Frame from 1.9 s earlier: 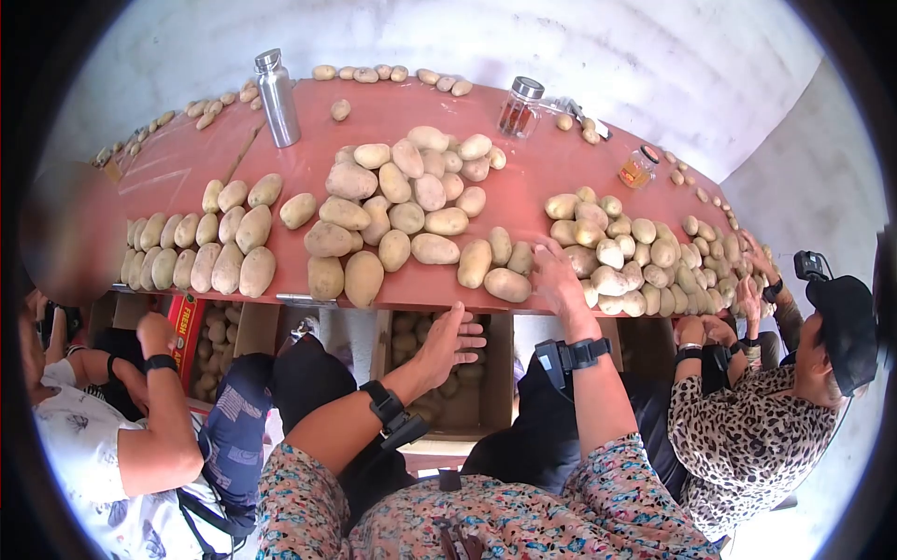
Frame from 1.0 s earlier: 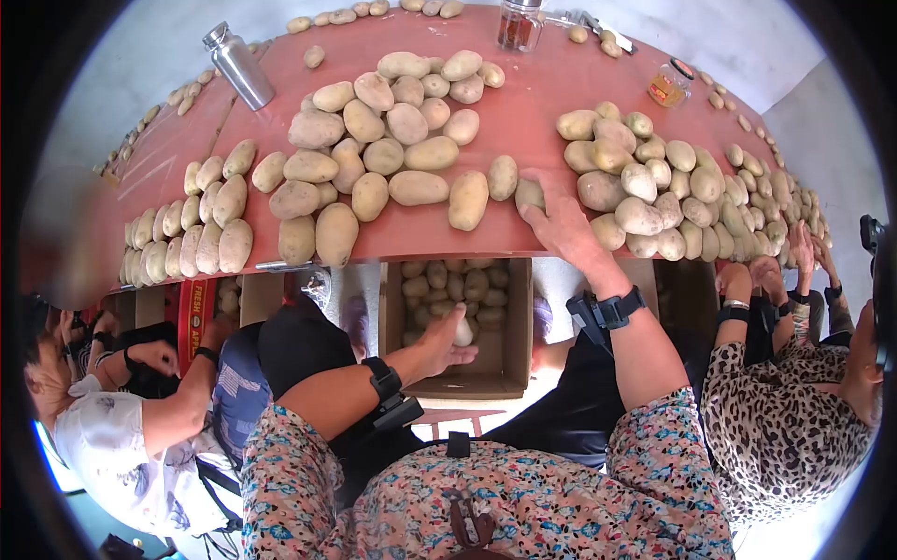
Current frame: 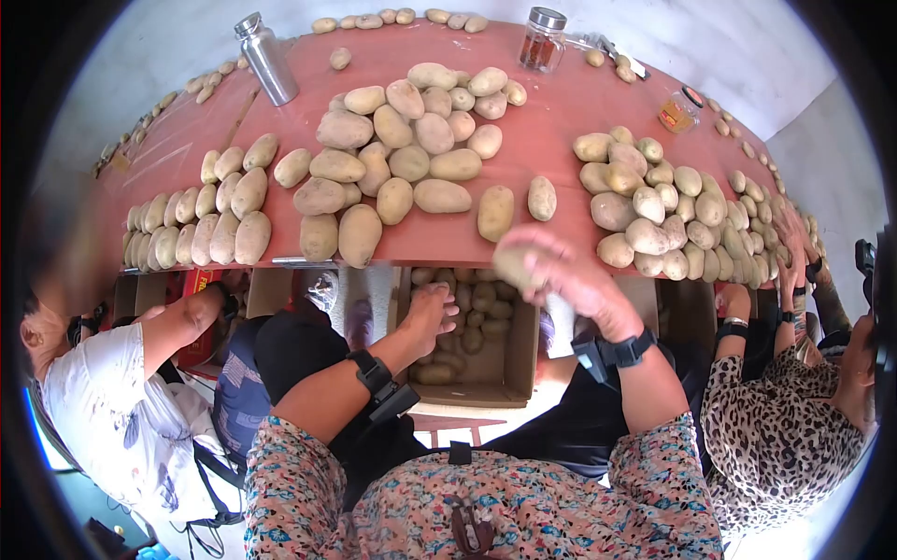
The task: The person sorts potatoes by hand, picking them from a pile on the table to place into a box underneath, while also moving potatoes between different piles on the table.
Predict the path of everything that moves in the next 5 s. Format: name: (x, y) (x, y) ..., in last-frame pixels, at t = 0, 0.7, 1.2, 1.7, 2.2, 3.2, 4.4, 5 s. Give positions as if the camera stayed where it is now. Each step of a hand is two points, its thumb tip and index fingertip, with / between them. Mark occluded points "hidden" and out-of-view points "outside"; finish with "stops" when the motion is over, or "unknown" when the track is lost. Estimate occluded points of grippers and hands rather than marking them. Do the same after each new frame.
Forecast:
small pale potato: (541, 197) (541, 197) (526, 201) (473, 328) hidden hidden hidden hidden
long yellow potato: (495, 213) (495, 213) (495, 213) (495, 213) (495, 213) (474, 222) hidden (489, 217)
left hand: (446, 287)/(447, 288) (460, 297)/(462, 296) (461, 303)/(462, 300) (439, 288)/(437, 283) (442, 277)/(448, 282) (462, 290)/(464, 303) (476, 305)/(475, 312) (442, 295)/(443, 293)
right hand: (528, 255)/(507, 248) (524, 233)/(520, 218) (532, 217)/(526, 187) (480, 308)/(467, 318) (446, 295)/(439, 290) (470, 243)/(467, 192) (474, 245)/(468, 197) (492, 233)/(485, 188)

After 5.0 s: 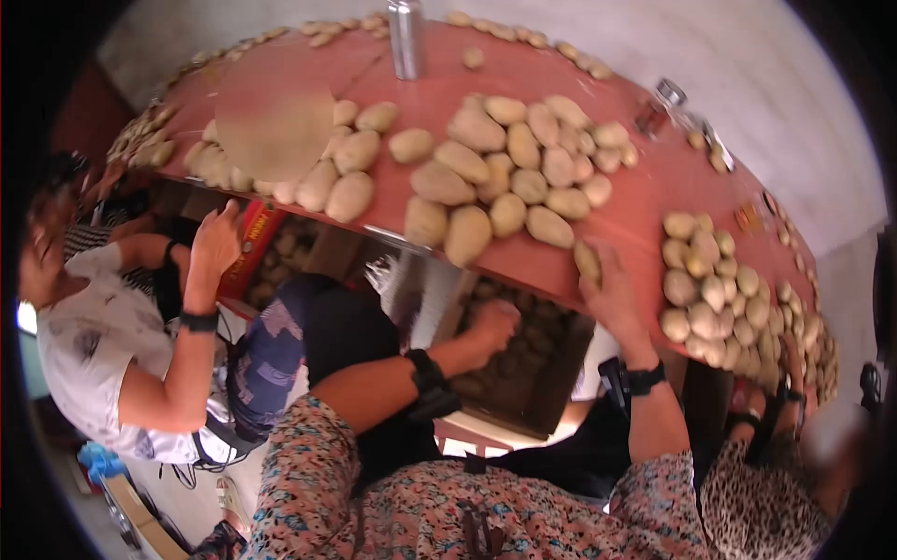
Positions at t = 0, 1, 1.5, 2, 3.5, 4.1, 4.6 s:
long beige potato: (549, 227) (549, 227) (549, 227) (542, 224) (530, 310) hidden hidden
left hand: (518, 316)/(517, 314) (508, 295)/(506, 293) (510, 287)/(514, 292) (522, 298)/(523, 300) (503, 286)/(500, 282) (508, 283)/(509, 289) (508, 297)/(508, 295)
right hand: (588, 277)/(596, 236) (496, 344)/(490, 348) (537, 286)/(533, 275) (540, 245)/(546, 207) (546, 310)/(523, 315) (528, 292)/(517, 290) (538, 251)/(532, 251)

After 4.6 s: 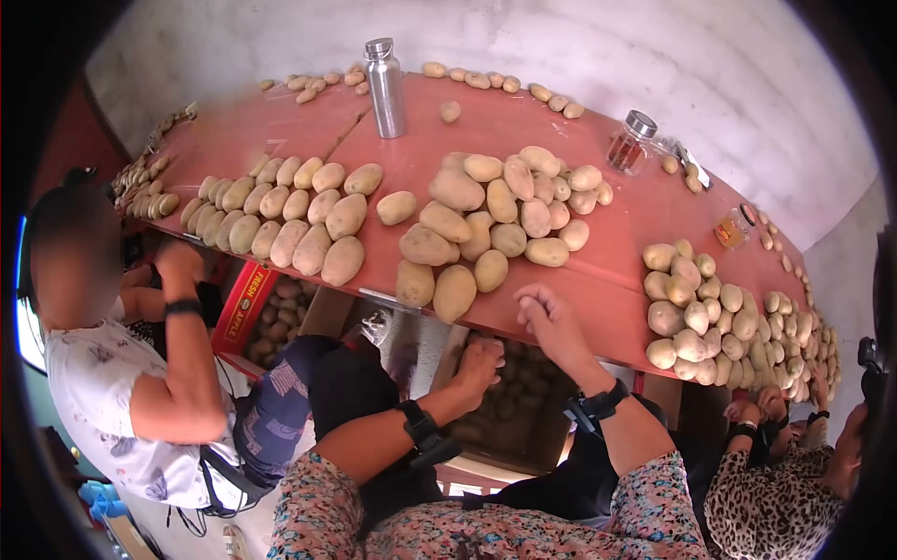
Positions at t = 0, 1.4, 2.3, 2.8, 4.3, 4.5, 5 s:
oblong yellowish potato: (547, 252) (536, 304) hidden hidden hidden hidden hidden
pinkish oval potato: (535, 217) (535, 217) (535, 217) (550, 253) hidden hidden hidden
left hand: (499, 347)/(499, 345) (494, 328)/(495, 331) (498, 343)/(497, 339) (507, 348)/(509, 350) (491, 344)/(491, 340) (501, 346)/(500, 343) (526, 362)/(525, 360)
right hand: (523, 303)/(518, 303) (532, 308)/(537, 286) (490, 407)/(485, 409) (556, 273)/(559, 240) (526, 387)/(510, 399) (510, 390)/(496, 402) (581, 252)/(590, 227)

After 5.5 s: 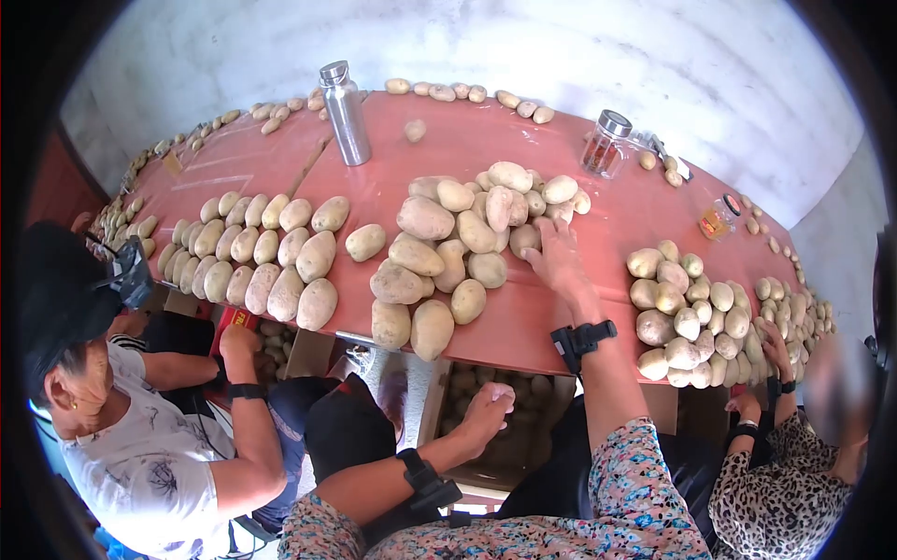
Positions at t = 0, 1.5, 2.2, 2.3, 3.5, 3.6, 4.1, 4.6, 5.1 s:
pale oval potato: (524, 241) (518, 255) (518, 293) (522, 296) (513, 361) (505, 375) hidden hidden hidden
small beige potato: hidden hidden (535, 267) (540, 271) (557, 371) (546, 397) hidden hidden hidden
pinkish beige potato: (499, 207) (499, 207) (499, 207) (499, 207) (499, 207) (499, 207) (499, 207) (499, 207) (563, 304)
left hand: (511, 395)/(510, 393) (517, 400)/(515, 400) (528, 409)/(526, 406) (527, 408)/(526, 403) (504, 372)/(529, 380) (497, 374)/(528, 378) (459, 371)/(462, 371) (489, 379)/(495, 385) (541, 507)/(534, 503)
right hand: (531, 253)/(542, 222) (510, 266)/(516, 240) (524, 310)/(525, 280) (528, 315)/(534, 285) (559, 382)/(550, 374) (546, 413)/(538, 399) (529, 400)/(533, 392) (546, 356)/(546, 339) (560, 324)/(557, 303)

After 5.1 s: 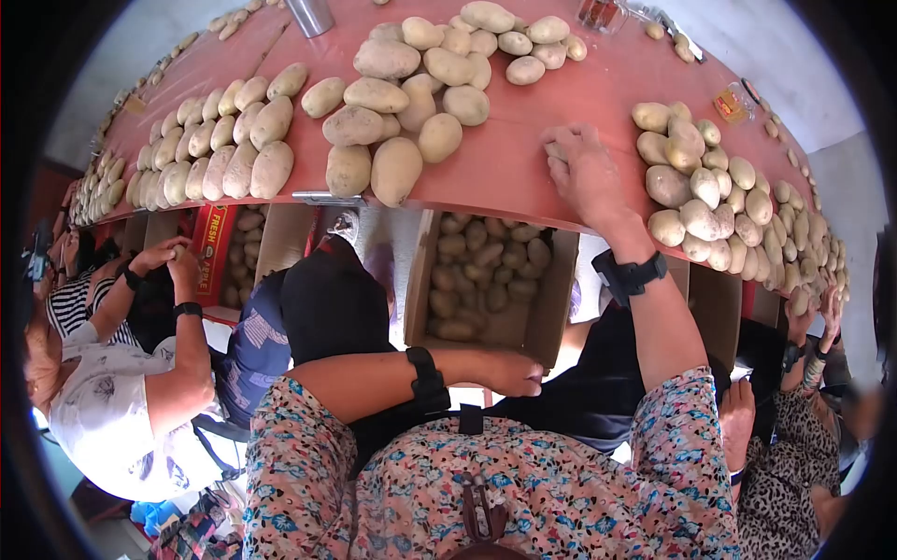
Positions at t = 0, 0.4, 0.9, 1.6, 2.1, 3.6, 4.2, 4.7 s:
pinkish beige potato: (559, 147) (487, 264) hidden hidden hidden hidden hidden hidden
round greenish potato: (465, 105) (465, 105) (465, 105) (477, 107) (533, 154) hidden hidden hidden
oval yellow potato: (448, 66) (448, 66) (448, 66) (448, 66) (448, 66) (453, 101) (499, 243) hidden
left hand: (538, 392)/(532, 387) (535, 384)/(531, 377) (549, 344)/(543, 335) (548, 336)/(542, 324) (537, 354)/(534, 348) (537, 364)/(533, 347) (513, 390)/(508, 381) (532, 366)/(530, 352)
right hand: (556, 163)/(551, 137) (495, 254)/(485, 249) (494, 166)/(488, 143) (481, 136)/(452, 106) (539, 154)/(537, 133) (475, 121)/(461, 91) (507, 228)/(492, 222) (502, 260)/(488, 248)

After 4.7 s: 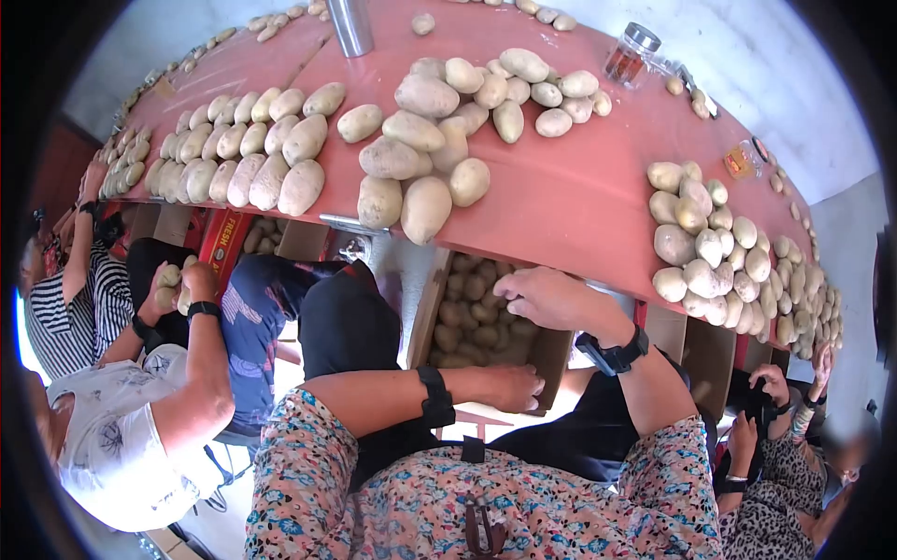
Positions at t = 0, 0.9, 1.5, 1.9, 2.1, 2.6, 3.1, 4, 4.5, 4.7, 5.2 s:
rounded yellow potato: (469, 181) (506, 181) (515, 333) hidden hidden hidden hidden hidden hidden hidden hidden
left hand: (531, 406)/(530, 393) (497, 410)/(497, 407) (492, 412)/(490, 410) (507, 396)/(508, 393) (505, 400)/(506, 396) (498, 391)/(503, 386) (501, 394)/(505, 389) (497, 406)/(494, 400) (502, 396)/(505, 391) (501, 398)/(503, 394) (508, 393)/(514, 385)
right hand: (516, 306)/(504, 292) (497, 198)/(505, 164) (528, 351)/(525, 325) (494, 283)/(493, 268) (461, 249)/(462, 222) (399, 175)/(374, 132) (408, 168)/(382, 133) (518, 326)/(509, 302) (466, 324)/(454, 302) (441, 224)/(433, 206) (408, 148)/(381, 118)

